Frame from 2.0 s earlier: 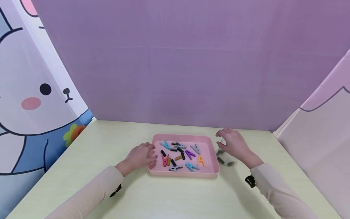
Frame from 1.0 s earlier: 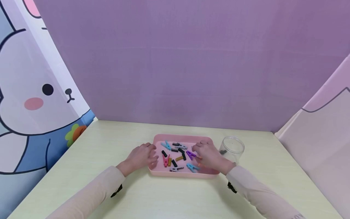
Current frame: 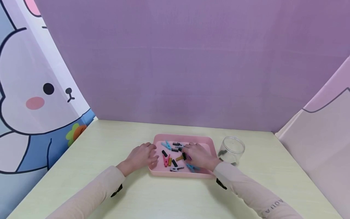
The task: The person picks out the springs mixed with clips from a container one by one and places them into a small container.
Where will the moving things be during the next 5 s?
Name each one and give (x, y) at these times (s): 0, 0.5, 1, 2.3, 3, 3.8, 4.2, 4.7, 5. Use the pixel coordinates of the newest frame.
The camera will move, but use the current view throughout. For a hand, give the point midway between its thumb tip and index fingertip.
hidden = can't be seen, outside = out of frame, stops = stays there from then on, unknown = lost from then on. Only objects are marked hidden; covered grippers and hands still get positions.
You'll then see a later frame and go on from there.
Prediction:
black spring: (184, 156) (184, 156) (185, 156) (202, 146) (222, 140) (230, 143) hidden hidden hidden
right hand: (182, 159) (182, 158) (182, 158) (201, 148) (221, 141) (230, 144) (231, 144) (230, 142) (226, 140)

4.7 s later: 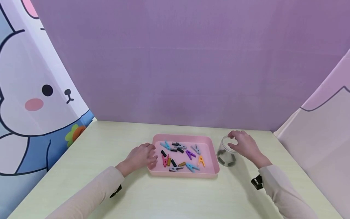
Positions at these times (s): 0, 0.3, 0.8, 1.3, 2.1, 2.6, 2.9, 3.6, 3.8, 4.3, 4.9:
gold spring: (182, 164) (182, 164) (182, 164) (182, 164) (182, 164) (181, 163) (180, 163) (183, 155) (187, 151) (202, 144) (223, 137)
right hand: (228, 141) (225, 139) (211, 143) (197, 154) (182, 163) (180, 165) (179, 165) (183, 157) (187, 154) (202, 147) (223, 140)

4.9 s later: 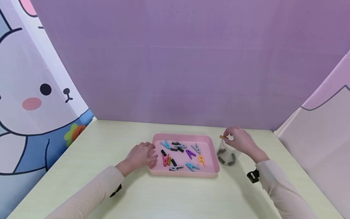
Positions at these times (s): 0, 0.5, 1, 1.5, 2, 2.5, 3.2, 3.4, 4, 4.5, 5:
right hand: (224, 139) (228, 142) (227, 143) (227, 141) (219, 136) (202, 142) (187, 152) (185, 152) (182, 151) stops

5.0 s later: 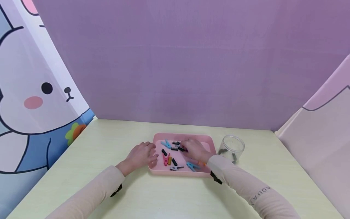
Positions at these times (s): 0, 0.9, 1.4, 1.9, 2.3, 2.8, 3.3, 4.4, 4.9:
black spring: (182, 149) (183, 148) (188, 143) (199, 139) (210, 136) (224, 134) (230, 136) hidden hidden
right hand: (181, 151) (182, 149) (188, 145) (200, 140) (211, 137) (225, 134) (231, 136) (230, 140) (226, 137)

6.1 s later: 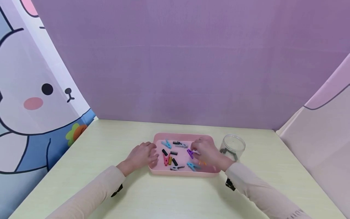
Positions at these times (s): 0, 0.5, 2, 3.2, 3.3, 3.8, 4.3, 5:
black spring: (175, 162) (175, 162) (176, 160) (187, 151) (190, 150) (206, 144) (223, 138) (229, 144)
right hand: (192, 153) (179, 159) (175, 162) (185, 153) (188, 152) (204, 147) (222, 140) (229, 145)

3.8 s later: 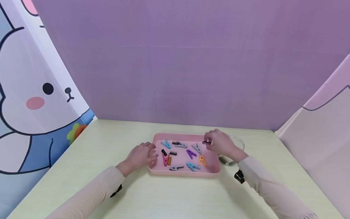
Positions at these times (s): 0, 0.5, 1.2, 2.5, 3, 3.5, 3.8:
black spring: (207, 143) (223, 136) (229, 143) hidden hidden hidden hidden
right hand: (205, 145) (222, 139) (229, 144) (225, 139) (211, 141) (196, 150) (190, 153)

